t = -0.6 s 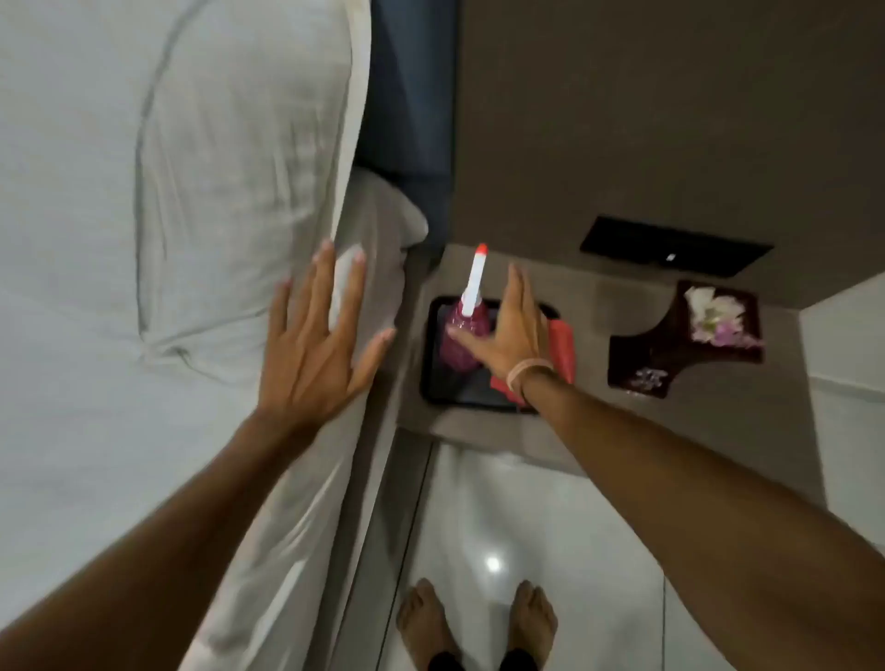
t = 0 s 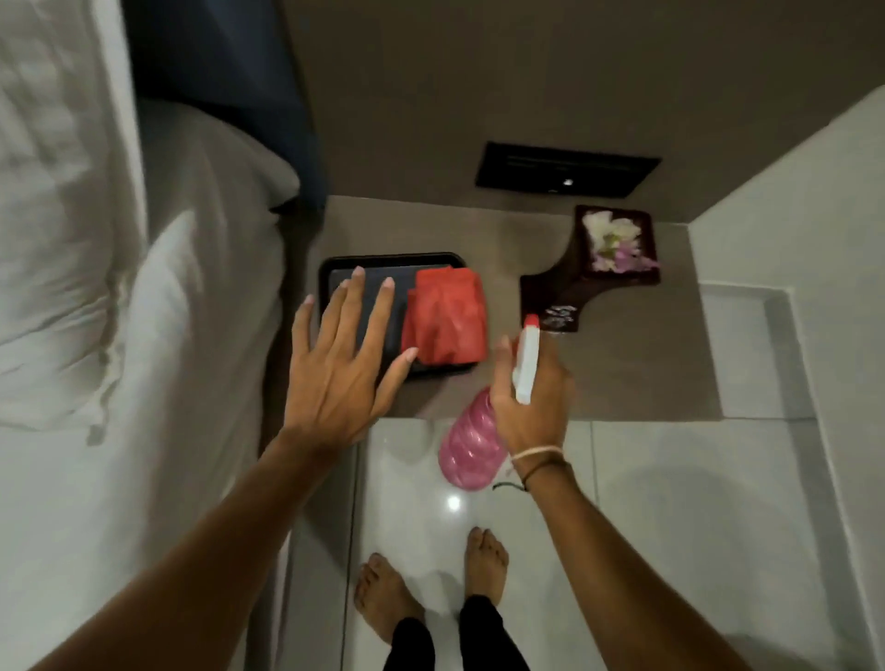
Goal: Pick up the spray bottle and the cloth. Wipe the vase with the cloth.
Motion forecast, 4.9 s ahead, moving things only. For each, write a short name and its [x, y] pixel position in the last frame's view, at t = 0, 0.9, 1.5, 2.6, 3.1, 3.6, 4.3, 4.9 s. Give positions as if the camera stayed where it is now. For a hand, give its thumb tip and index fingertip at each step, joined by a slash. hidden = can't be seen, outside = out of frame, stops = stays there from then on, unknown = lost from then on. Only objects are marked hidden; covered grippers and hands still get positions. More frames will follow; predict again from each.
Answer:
pink spray bottle: [483, 426] [431, 354] [417, 315] stops
red cloth: [447, 317] [447, 317] [447, 317] [624, 373] [651, 346] [672, 324] [613, 270] [621, 274]
left hand: [406, 345]/[377, 285] [321, 357]/[281, 287] [368, 374]/[354, 366] [524, 400]/[515, 373] [672, 291]/[675, 218] [663, 212]/[656, 184] [666, 216]/[645, 202] [667, 218]/[648, 201]
right hand: [506, 339]/[513, 346] [410, 287]/[447, 282] [354, 305]/[383, 226] [542, 351]/[505, 360] unknown

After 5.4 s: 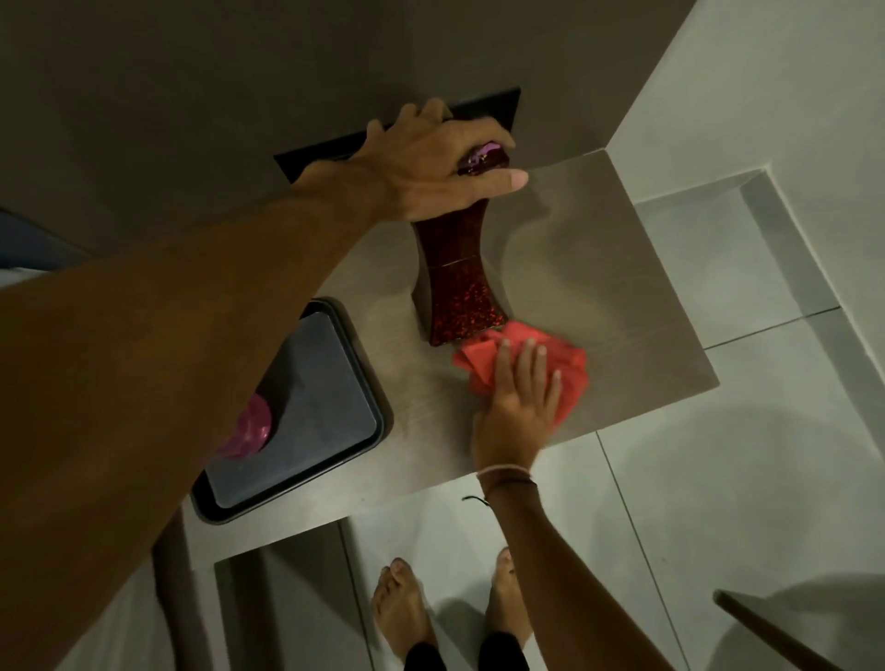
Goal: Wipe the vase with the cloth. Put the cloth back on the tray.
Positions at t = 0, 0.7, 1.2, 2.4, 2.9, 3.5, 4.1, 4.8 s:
red cloth: [524, 365] [498, 305] [549, 337] [492, 265] [460, 313] [444, 344] [374, 480] [234, 416]
left hand: [521, 179]/[508, 146] [529, 195]/[511, 151] [531, 201]/[514, 154] [460, 325]/[401, 191] [463, 310]/[395, 211] [442, 289]/[395, 217] [327, 425]/[266, 348] [251, 506]/[187, 421]
right hand: [496, 399]/[509, 345] [484, 352]/[515, 323] [515, 373]/[528, 352] [488, 321]/[502, 251] [503, 353]/[484, 305] [455, 386]/[428, 344] [434, 443]/[433, 394] [366, 420]/[343, 341]

